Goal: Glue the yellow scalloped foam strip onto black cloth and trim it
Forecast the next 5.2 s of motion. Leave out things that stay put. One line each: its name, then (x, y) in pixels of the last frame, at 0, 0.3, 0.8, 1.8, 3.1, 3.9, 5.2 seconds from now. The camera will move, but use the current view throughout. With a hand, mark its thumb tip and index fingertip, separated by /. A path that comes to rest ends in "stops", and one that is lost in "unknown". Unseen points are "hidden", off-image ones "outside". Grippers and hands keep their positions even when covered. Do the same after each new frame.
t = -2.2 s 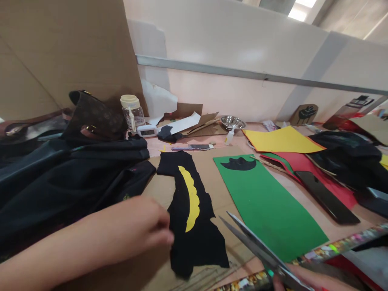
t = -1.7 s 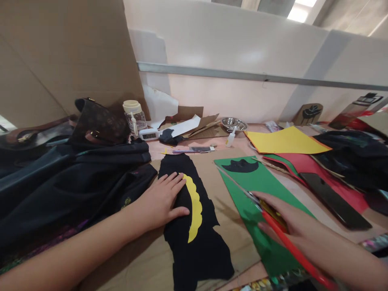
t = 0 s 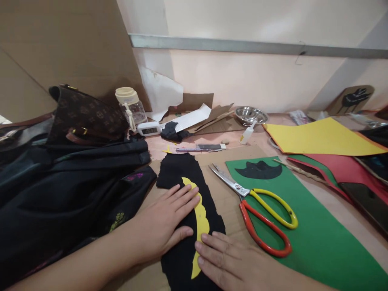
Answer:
black cloth with yellow scalloped foam strip: (195, 218) (195, 218) (195, 218) (217, 205) (204, 217) (210, 235) (183, 220)
left hand: (191, 232)/(201, 200) (192, 229)/(202, 199) (195, 230)/(203, 201) (179, 221)/(176, 222) (152, 180)/(167, 180) (205, 285)/(220, 247) (168, 188)/(165, 182)
right hand: (214, 275)/(197, 263) outside/(190, 285) outside (267, 201)/(252, 195) unknown

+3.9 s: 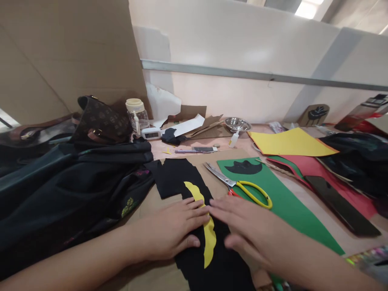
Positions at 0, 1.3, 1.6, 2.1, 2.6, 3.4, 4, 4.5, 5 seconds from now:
black cloth with yellow scalloped foam strip: (205, 222) (180, 215) (179, 213) (179, 216) (173, 216) stops
scissors with red and yellow handles: (239, 188) (237, 190) (239, 191) (219, 247) (189, 229) (192, 217) (194, 206) (194, 209) (195, 200)
left hand: (201, 246)/(213, 222) (169, 180)/(167, 176) (171, 170)/(170, 171) (171, 168)/(169, 168) (175, 173)/(173, 175) (177, 179)/(172, 183) (176, 180)/(173, 183) (171, 175)/(171, 176) (170, 173)/(172, 175)
right hand: (219, 239)/(205, 213) (242, 202)/(236, 189) (241, 198)/(233, 182) (236, 215)/(216, 259) (202, 193)/(177, 224) (200, 195)/(177, 210) (198, 186)/(180, 206) (200, 184)/(183, 209) (199, 178)/(184, 199)

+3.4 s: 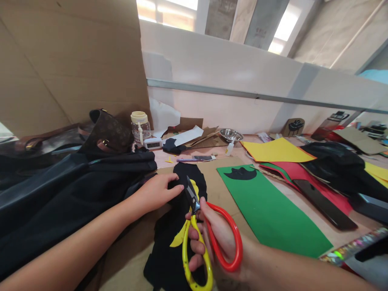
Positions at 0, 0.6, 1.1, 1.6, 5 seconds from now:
black cloth with yellow scalloped foam strip: (178, 226) (180, 223) (178, 224) (178, 224) (187, 238)
scissors with red and yellow handles: (202, 220) (203, 210) (203, 212) (203, 203) hidden
left hand: (184, 185)/(178, 190) (183, 187)/(179, 190) (179, 181)/(177, 183) (178, 180)/(178, 182) (216, 210)/(201, 185)
right hand: (205, 200)/(186, 215) (203, 191)/(189, 211) (205, 189)/(192, 213) (203, 184)/(192, 204) unknown

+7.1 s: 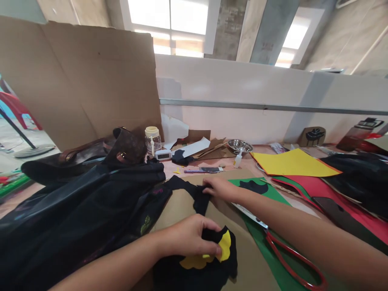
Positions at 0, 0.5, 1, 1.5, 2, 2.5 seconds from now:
black cloth with yellow scalloped foam strip: (197, 263) (198, 258) (197, 236) (196, 215) (206, 212) (203, 202)
black cloth offcut: (192, 188) (156, 165) (160, 169) stops
left hand: (225, 260)/(223, 248) (223, 250)/(222, 245) (211, 198)/(211, 194) (194, 175)/(194, 175) (205, 204)/(203, 198) (202, 197)/(199, 194)
right hand: (201, 190)/(202, 187) (160, 159)/(163, 155) (226, 170)/(204, 178) (205, 214)/(203, 216) (208, 200)/(205, 197) (228, 193)/(224, 183)

